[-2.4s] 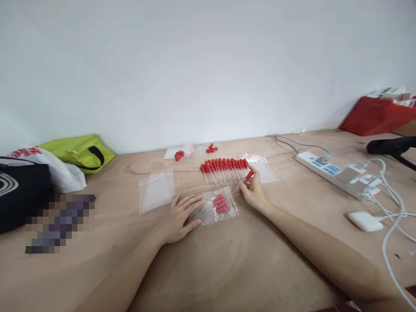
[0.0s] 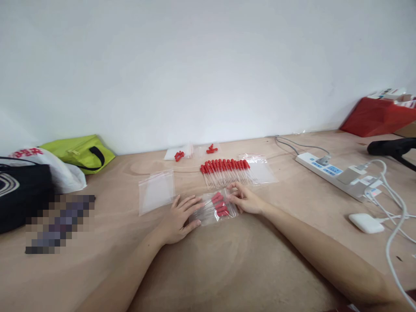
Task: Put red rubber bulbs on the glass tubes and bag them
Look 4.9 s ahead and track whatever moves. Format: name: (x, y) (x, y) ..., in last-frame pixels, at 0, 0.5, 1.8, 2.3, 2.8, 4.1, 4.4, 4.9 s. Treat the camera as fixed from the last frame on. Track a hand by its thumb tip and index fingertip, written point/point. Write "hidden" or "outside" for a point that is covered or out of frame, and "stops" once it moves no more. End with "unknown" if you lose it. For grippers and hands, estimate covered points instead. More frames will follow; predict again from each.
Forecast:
clear zip bag: (215, 207) (217, 213) (187, 180) stops
clear zip bag: (157, 192) (157, 192) (153, 193) (158, 185) (227, 209) (219, 204) stops
left hand: (200, 221)/(205, 206) (198, 222)/(207, 209) (184, 188)/(182, 178) (155, 189)/(155, 183) (213, 227)/(215, 204) (206, 216)/(210, 201) stops
right hand: (226, 197)/(228, 192) (226, 203)/(233, 201) (226, 205)/(231, 204) (226, 203)/(231, 203) (237, 190)/(240, 191) (233, 201)/(240, 204) (234, 198)/(240, 201) (234, 201)/(244, 203)

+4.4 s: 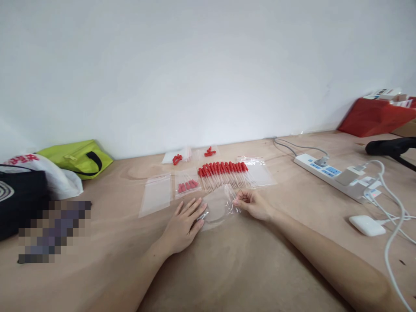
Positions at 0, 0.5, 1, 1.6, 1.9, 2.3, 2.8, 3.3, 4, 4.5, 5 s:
glass dropper with red bulb: hidden hidden hidden (241, 172) (246, 171) (249, 185) (238, 191) (221, 208) (217, 209) stops
glass dropper with red bulb: hidden hidden hidden hidden hidden hidden hidden hidden hidden (241, 172) (246, 186)
right hand: (232, 202)/(238, 204) (232, 205)/(243, 206) (229, 205)/(236, 200) (232, 174)/(234, 168) (239, 171)/(239, 167) (248, 183)/(259, 170) (241, 185)/(247, 181) (226, 207)/(229, 207) (229, 172)/(229, 174) (238, 171)/(238, 172) (242, 184)/(252, 173)

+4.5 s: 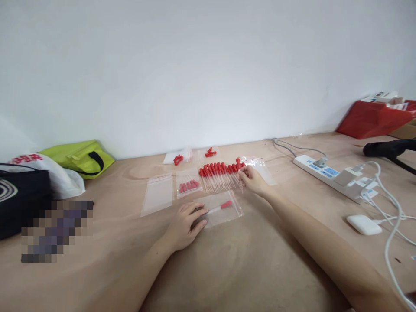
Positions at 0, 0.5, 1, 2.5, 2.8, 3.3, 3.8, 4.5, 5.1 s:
glass dropper with red bulb: (242, 172) (246, 185) (246, 186) hidden hidden hidden hidden hidden hidden
glass dropper with red bulb: hidden hidden hidden (250, 170) (249, 182) (247, 185) (226, 201) hidden hidden
glass dropper with red bulb: hidden hidden hidden hidden hidden hidden hidden (255, 171) (251, 179)
right hand: (239, 171)/(239, 172) (243, 184)/(253, 173) (247, 181)/(254, 176) (247, 170)/(247, 163) (248, 179)/(255, 166) (248, 181)/(255, 176) (230, 198)/(229, 197) (253, 172)/(253, 168) (250, 174)/(257, 160)

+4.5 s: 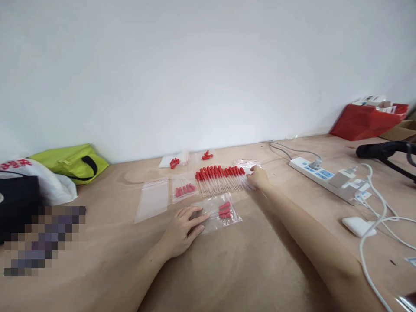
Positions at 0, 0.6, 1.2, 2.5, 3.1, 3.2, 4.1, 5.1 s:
glass dropper with red bulb: (252, 174) (248, 183) (244, 191) (217, 207) hidden hidden hidden hidden
glass dropper with red bulb: hidden hidden hidden hidden (244, 177) (246, 174) (243, 189) (235, 197)
right hand: (250, 176)/(250, 171) (247, 178)/(254, 163) (244, 185)/(252, 175) (233, 198)/(231, 203) (245, 180)/(245, 172) (247, 177)/(248, 168) (240, 190)/(247, 175) (234, 194)/(240, 188)

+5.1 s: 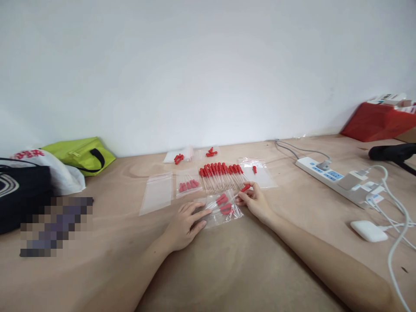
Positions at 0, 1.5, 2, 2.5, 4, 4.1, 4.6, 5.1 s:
clear zip bag: (221, 209) (216, 211) (205, 230) (178, 174) (186, 181) stops
clear zip bag: (157, 193) (157, 193) (157, 193) (157, 193) (160, 188) (159, 187) (224, 229) (223, 217)
glass dropper with red bulb: (255, 176) (255, 176) (255, 176) (255, 176) (255, 176) (255, 176) (255, 173) (254, 190)
left hand: (203, 221)/(212, 212) (202, 215)/(205, 203) (217, 228)/(217, 200) (181, 169)/(177, 168) (144, 192)/(149, 192) (144, 189)/(150, 184) (210, 233)/(221, 220) (215, 231)/(220, 213)
right hand: (238, 191)/(243, 186) (227, 207)/(234, 207) (218, 214)/(218, 203) (225, 202)/(227, 197) (232, 197)/(230, 196) (241, 185)/(240, 185) (254, 171)/(258, 165) (254, 185)/(261, 176)

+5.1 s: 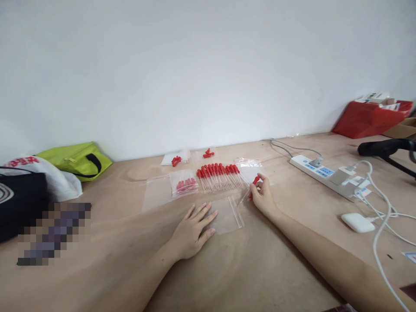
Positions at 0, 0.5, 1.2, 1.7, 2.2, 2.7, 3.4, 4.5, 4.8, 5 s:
clear zip bag: (221, 217) (220, 214) (218, 211) (217, 212) (217, 209) stops
glass dropper with red bulb: (250, 189) (247, 191) (227, 204) (217, 214) stops
glass dropper with red bulb: hidden hidden hidden hidden hidden (240, 176) (246, 171) (248, 186) (236, 193) (230, 199)
right hand: (250, 184)/(257, 175) (247, 186)/(251, 178) (234, 202)/(237, 200) (226, 212)/(228, 211) (228, 206)/(234, 206) (244, 181)/(242, 180) (244, 173)/(245, 169) (247, 184)/(256, 175) (239, 190)/(244, 185) (234, 196)/(238, 190)

